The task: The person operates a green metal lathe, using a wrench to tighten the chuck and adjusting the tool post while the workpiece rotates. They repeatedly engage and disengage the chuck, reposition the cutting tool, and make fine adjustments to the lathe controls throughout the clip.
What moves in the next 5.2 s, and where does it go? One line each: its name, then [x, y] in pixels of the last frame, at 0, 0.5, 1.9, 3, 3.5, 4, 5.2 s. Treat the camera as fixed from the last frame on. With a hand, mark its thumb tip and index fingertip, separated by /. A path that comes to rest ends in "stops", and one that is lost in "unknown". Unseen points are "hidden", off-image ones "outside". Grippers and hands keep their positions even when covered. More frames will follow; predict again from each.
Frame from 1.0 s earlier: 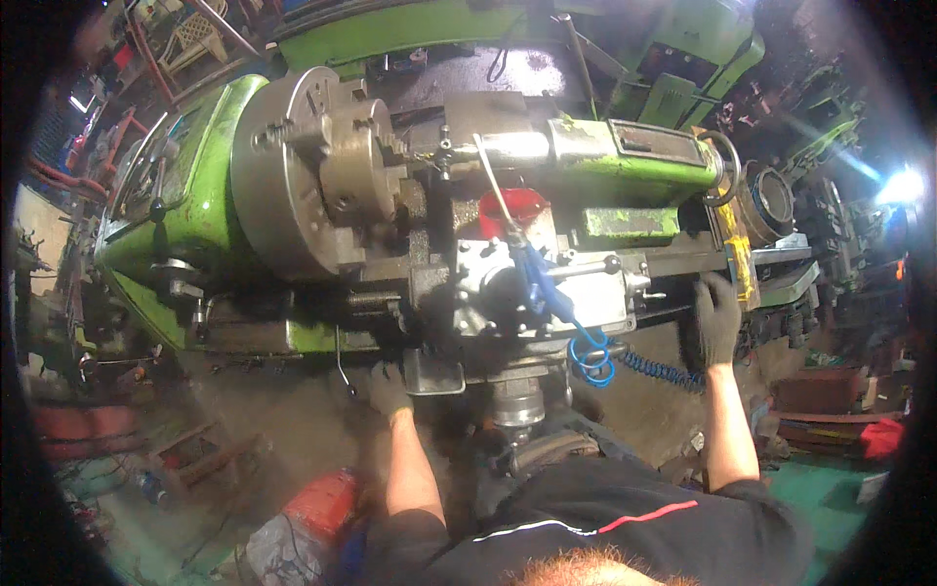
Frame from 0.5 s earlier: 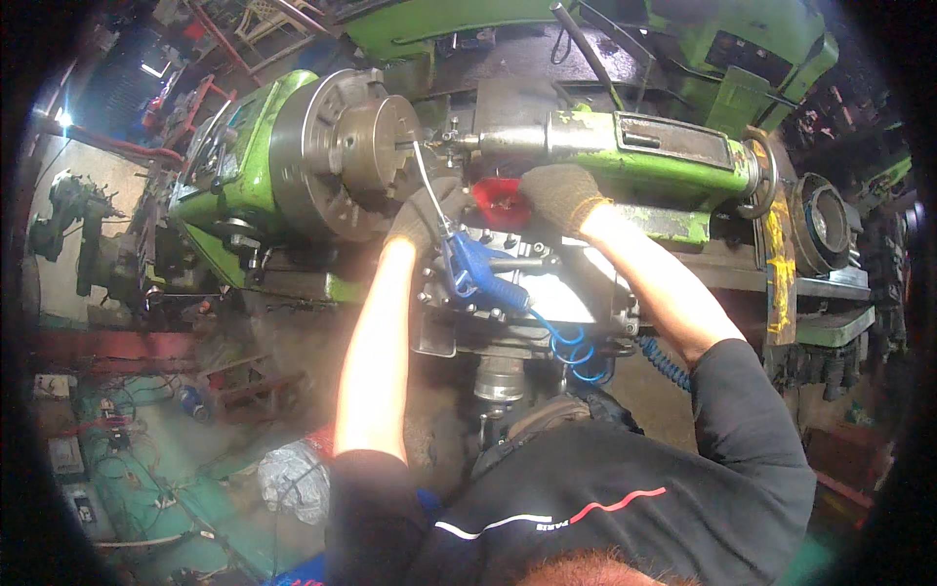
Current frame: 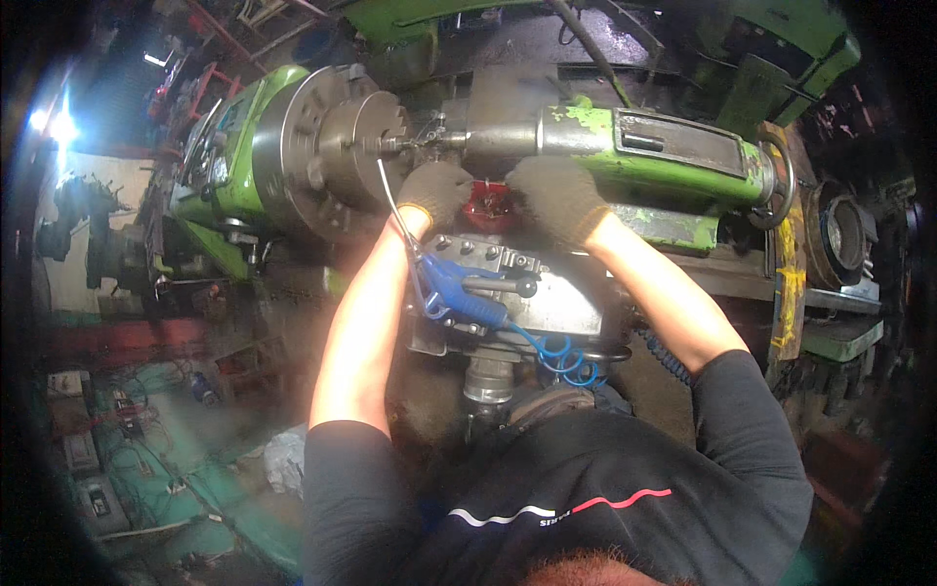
thin metal hand tool: hidden [486, 185] [417, 133] [423, 128] [410, 151] [411, 153] [448, 111]
left hand: [470, 188]/[469, 186] [472, 190]/[471, 186] [436, 210]/[446, 214] [453, 212]/[451, 214] [446, 211]/[447, 212] [371, 282]/[371, 276] [363, 287]/[344, 295]
right hand: [516, 203]/[522, 193] [518, 209]/[523, 203] [436, 118]/[431, 99] [444, 115]/[431, 96] [429, 137]/[423, 124] [432, 171]/[440, 158] [452, 96]/[452, 90]

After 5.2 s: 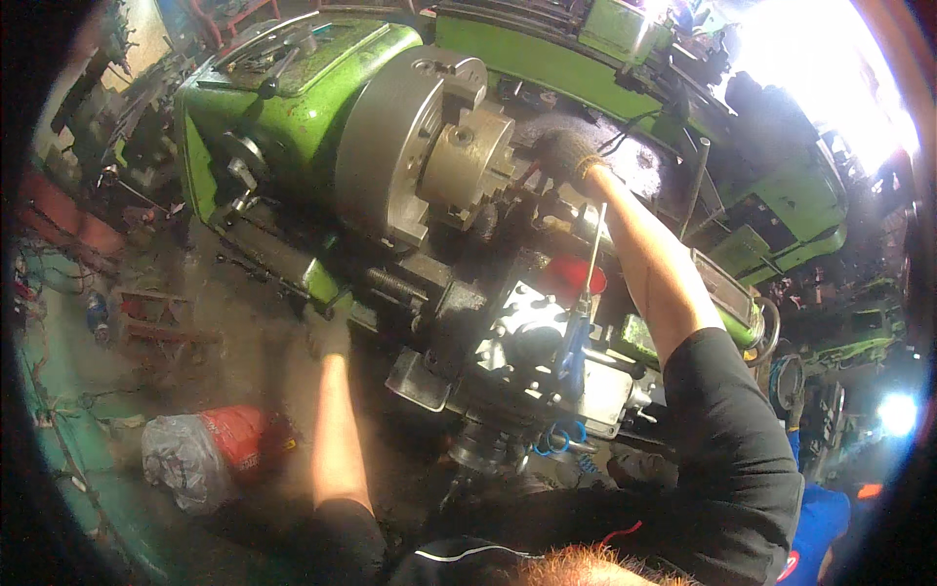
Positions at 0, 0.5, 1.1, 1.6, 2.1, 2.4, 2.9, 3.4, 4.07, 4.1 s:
thin metal hand tool: [526, 173] [519, 174] [523, 183] [532, 171] [530, 180] [528, 178] [525, 176] [529, 179] [641, 255] [642, 265]
left hand: [341, 304]/[311, 302] [515, 294]/[502, 283] [517, 295]/[507, 291] [522, 299]/[511, 288] [517, 295]/[505, 290] [513, 293]/[499, 291] [505, 290]/[493, 290] [504, 290]/[492, 289] [484, 315]/[470, 295] [472, 329]/[458, 303]
right hand: [540, 163]/[539, 157] [540, 157]/[537, 152] [541, 181]/[534, 161] [551, 158]/[548, 143] [544, 177]/[535, 170] [543, 167]/[536, 159] [542, 150]/[539, 141] [551, 149]/[547, 144] [671, 241]/[668, 231] [675, 256]/[674, 246]

